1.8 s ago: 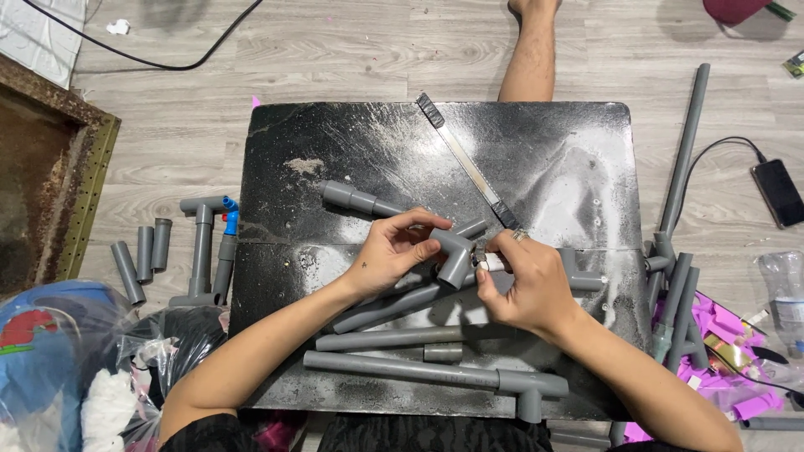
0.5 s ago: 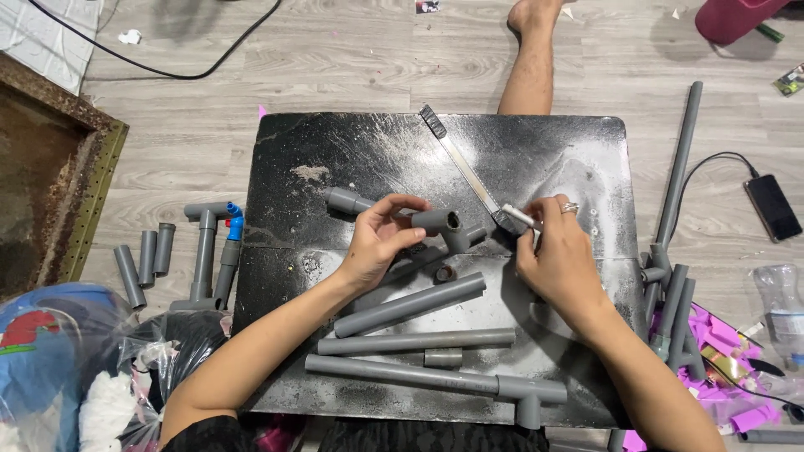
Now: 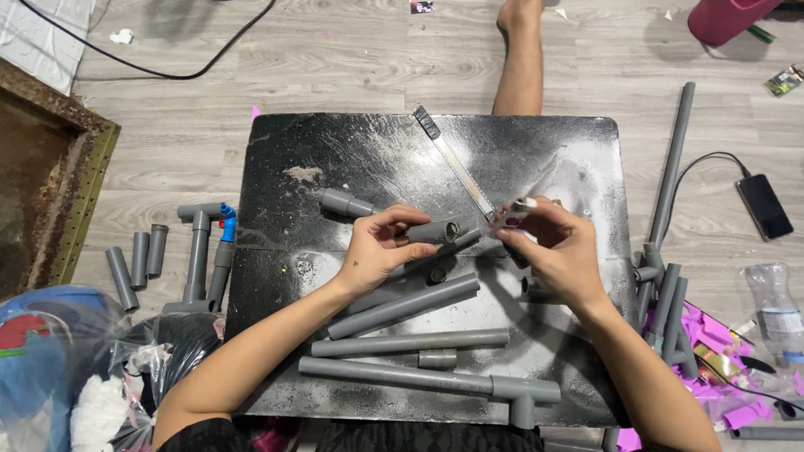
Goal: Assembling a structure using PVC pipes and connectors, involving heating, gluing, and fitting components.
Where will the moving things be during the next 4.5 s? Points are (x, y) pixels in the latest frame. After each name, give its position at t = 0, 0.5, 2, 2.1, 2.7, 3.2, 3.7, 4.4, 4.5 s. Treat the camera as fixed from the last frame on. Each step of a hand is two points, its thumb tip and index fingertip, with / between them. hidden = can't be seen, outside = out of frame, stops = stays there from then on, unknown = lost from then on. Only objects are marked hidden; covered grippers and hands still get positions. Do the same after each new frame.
gray PVC tee connector: (437, 234) (448, 238) (439, 231) (433, 232) (436, 251) (438, 236) stops
white lighter: (521, 207) (492, 247) (519, 231) (516, 227) (515, 255) stops
left hand: (439, 251)/(431, 217) (450, 260)/(440, 237) (432, 238)/(431, 227) (429, 240)/(429, 221) (429, 264)/(442, 243) (250, 211)/(219, 194) (275, 243)/(262, 244) stops
right hand: (495, 239)/(508, 216) (475, 256)/(488, 238) (506, 237)/(511, 225) (510, 236)/(515, 224) (632, 183)/(637, 177) (623, 216)/(617, 208) (620, 226)/(612, 214) (628, 218)/(616, 208) (625, 220)/(613, 209)

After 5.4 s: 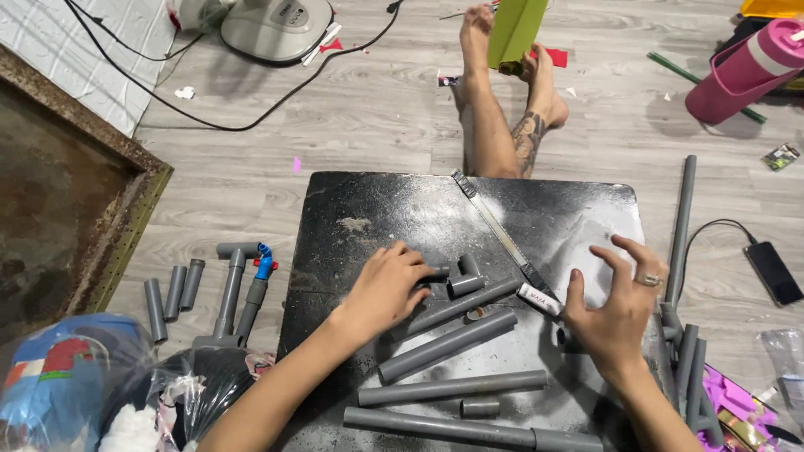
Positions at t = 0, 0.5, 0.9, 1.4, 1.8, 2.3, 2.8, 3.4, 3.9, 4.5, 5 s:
gray PVC tee connector: (466, 279) (466, 279) (466, 279) (466, 279) (466, 279) (466, 279) (466, 279) (459, 278) (482, 294) (484, 305) (465, 285)
white lighter: (540, 299) (540, 299) (540, 299) (540, 299) (537, 296) (541, 298) (537, 296) (546, 300) (520, 315) (513, 323) (526, 312)
short stepped gray PVC reducer pipe: (413, 275) (418, 271) (419, 269) (420, 274) (421, 273) (429, 274) (430, 263) (421, 245) stops
left hand: (424, 291)/(432, 271) (417, 281)/(425, 269) (425, 277)/(432, 265) (425, 280)/(433, 266) (424, 284)/(431, 264) (416, 287)/(417, 269) (415, 277)/(423, 255) (448, 293)/(447, 273) (465, 306)/(472, 283) (476, 328)/(474, 306) (457, 306)/(456, 286)
right hand: (578, 274)/(593, 250) (561, 284)/(567, 271) (556, 286)/(559, 276) (560, 292)/(550, 280) (546, 289)/(545, 286) (539, 290)/(546, 281) (537, 309)/(537, 296) (546, 303)/(534, 290) (528, 318)/(523, 320) (512, 324)/(512, 322) (525, 328)/(522, 307)

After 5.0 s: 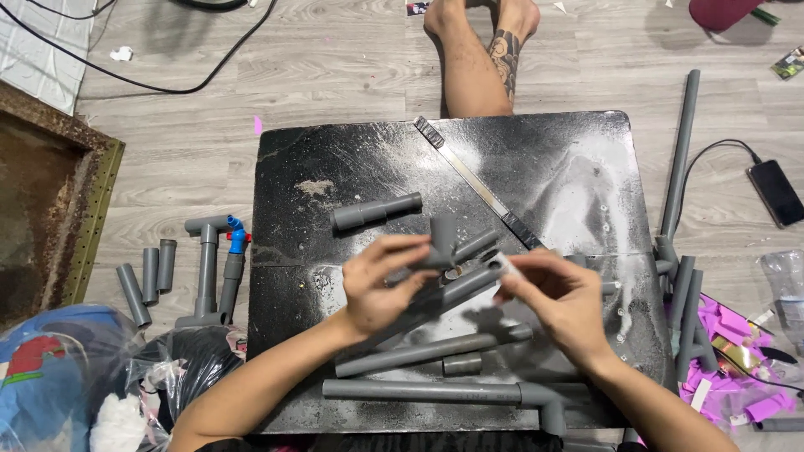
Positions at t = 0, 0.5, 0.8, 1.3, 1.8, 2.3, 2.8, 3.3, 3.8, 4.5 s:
gray PVC tee connector: (437, 249) (451, 259) (453, 272) (461, 271) (445, 243) (441, 249) (456, 276) (466, 295) (464, 292) (454, 276)
white lighter: (509, 270) (501, 272) (484, 284) (500, 290) (529, 272) (525, 272) (506, 284) (493, 295) (493, 291) (497, 278)
left hand: (434, 270)/(430, 250) (438, 277)/(441, 254) (446, 286)/(449, 262) (454, 287)/(454, 279) (436, 260)/(432, 234) (436, 265)/(434, 236) (441, 273)/(447, 245) (458, 292)/(462, 265) (454, 287)/(459, 263) (441, 266)/(449, 245)
right hand: (507, 287)/(504, 265) (514, 292)/(509, 289) (488, 297)/(489, 300) (496, 297)/(505, 286) (514, 270)/(524, 261) (516, 278)/(509, 270) (507, 279)/(509, 306) (494, 286)/(509, 319) (496, 281)/(503, 315) (492, 287)/(487, 281)

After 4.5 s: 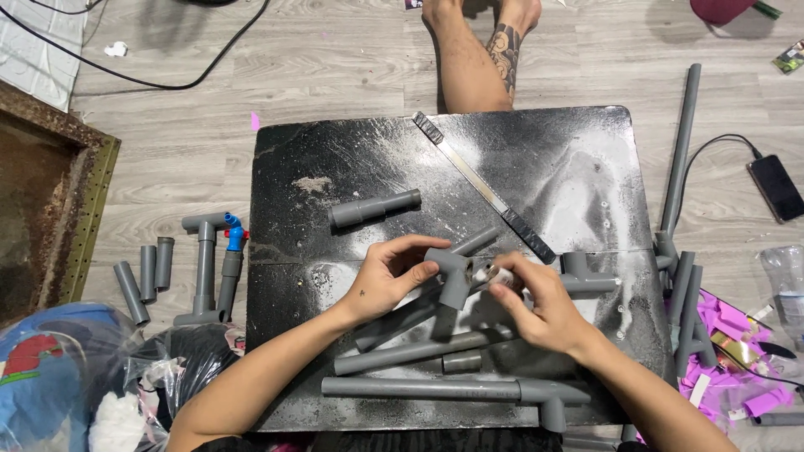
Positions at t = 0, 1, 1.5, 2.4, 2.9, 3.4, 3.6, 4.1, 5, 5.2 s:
gray PVC tee connector: (452, 274) (456, 291) (455, 290) (449, 254) (444, 262) stops
white lighter: (496, 275) (495, 302) (495, 302) (514, 265) (507, 278) (489, 289) (493, 290) (490, 287) stops
left hand: (439, 264)/(447, 242) (448, 279)/(459, 252) (449, 279)/(460, 252) (432, 260)/(429, 241) (431, 279)/(428, 253) (434, 280)/(430, 256) (436, 279)/(433, 259) stops
right hand: (490, 284)/(486, 279) (475, 314)/(500, 323) (474, 317)/(496, 323) (513, 274)/(504, 267) (492, 280)/(494, 267) (485, 289)/(481, 280) (490, 287)/(487, 281) (487, 284)/(481, 277) (497, 283)/(489, 275) (498, 278)/(489, 277)

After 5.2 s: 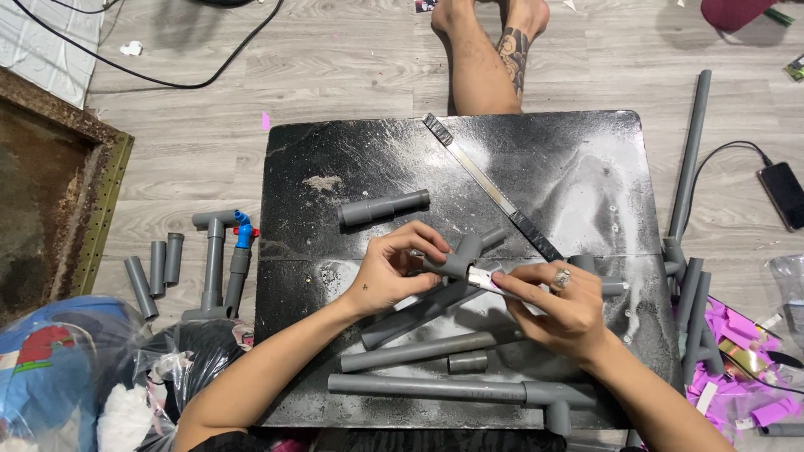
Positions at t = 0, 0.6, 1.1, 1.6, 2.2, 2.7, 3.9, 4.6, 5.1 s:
gray PVC tee connector: (457, 261) (458, 264) (458, 264) (459, 264) (451, 259) (447, 269) (451, 292) stops
white lighter: (498, 285) (500, 286) (503, 283) (506, 286) (517, 277) (501, 283) (491, 299) stops
left hand: (446, 279)/(446, 260) (448, 280)/(450, 257) (446, 278)/(448, 253) (447, 280)/(447, 252) (442, 254)/(447, 230) (437, 242)/(456, 238) (447, 262)/(463, 266) (446, 268)/(457, 263) (445, 260)/(456, 264)
right hand: (506, 280)/(498, 279) (507, 280)/(499, 278) (505, 281)/(500, 279) (498, 286)/(495, 280) (515, 276)/(513, 268) (508, 285)/(504, 278) (516, 295)/(500, 295) (504, 301)/(495, 299) (516, 296)/(497, 291)

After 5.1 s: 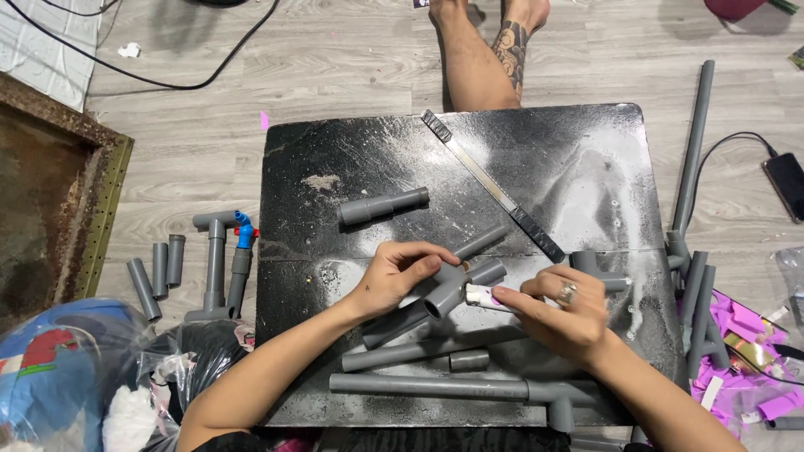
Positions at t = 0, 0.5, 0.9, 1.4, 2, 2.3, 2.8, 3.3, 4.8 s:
gray PVC tee connector: (447, 289) (448, 288) (436, 264) (416, 226) (386, 205) (389, 200) (390, 192) (420, 238) (429, 258)
white lighter: (489, 298) (483, 297) (497, 278) (533, 220) (522, 225) stops
thin gray PVC pipe: (441, 265) (441, 265) (441, 265) (441, 265) (441, 265) (441, 265) (439, 267) (506, 251) (514, 261)
left hand: (443, 259)/(454, 263) (446, 263)/(451, 259) (431, 236)/(437, 233) (398, 206)/(415, 199) (395, 234)/(374, 183) (404, 233)/(369, 160) (401, 222)/(385, 159) (421, 245)/(430, 215) (435, 256)/(436, 237)
right hand: (515, 295)/(495, 290) (517, 297)/(501, 291) (529, 289)/(518, 280) (543, 249)/(541, 216) (519, 273)/(516, 268) (461, 246)/(451, 240) (480, 260)/(454, 242) (519, 256)/(498, 234) (535, 259)/(512, 250)

